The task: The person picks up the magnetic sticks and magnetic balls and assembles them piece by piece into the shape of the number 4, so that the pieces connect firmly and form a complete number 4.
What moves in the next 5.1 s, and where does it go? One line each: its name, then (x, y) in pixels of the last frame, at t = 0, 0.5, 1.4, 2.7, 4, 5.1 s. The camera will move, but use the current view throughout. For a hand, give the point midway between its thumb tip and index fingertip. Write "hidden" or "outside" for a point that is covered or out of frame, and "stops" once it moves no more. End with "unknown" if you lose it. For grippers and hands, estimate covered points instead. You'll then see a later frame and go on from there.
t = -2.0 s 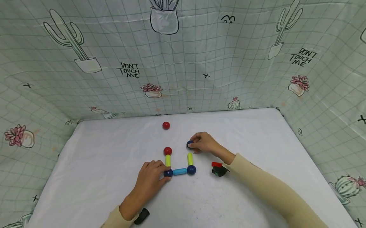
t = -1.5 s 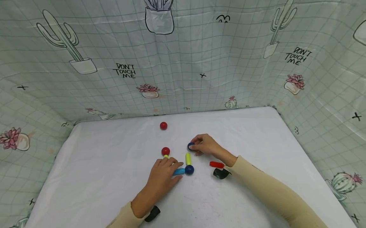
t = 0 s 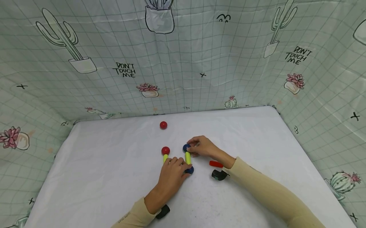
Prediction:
red magnetic stick: (216, 164) (216, 164) (216, 164) (197, 181) (192, 182) (191, 182)
right hand: (189, 147) (203, 151) (215, 162) (197, 178) (194, 179) (194, 150)

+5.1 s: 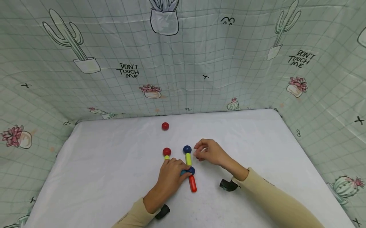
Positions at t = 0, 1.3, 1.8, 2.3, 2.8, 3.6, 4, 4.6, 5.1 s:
red magnetic ball: (165, 126) (165, 126) (164, 127) (165, 127) (172, 128) (196, 150) (202, 166) (203, 182) (201, 194)
right hand: (196, 151) (169, 125) (165, 125) (166, 127) (173, 127) (197, 149) (202, 163) (203, 179) (201, 192)

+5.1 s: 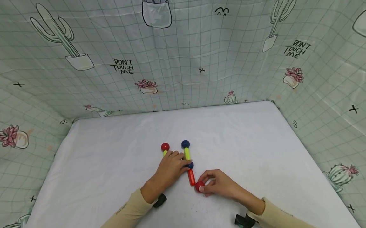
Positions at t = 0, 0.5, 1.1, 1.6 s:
red magnetic ball: (200, 187) (195, 190) (192, 191) (192, 190)

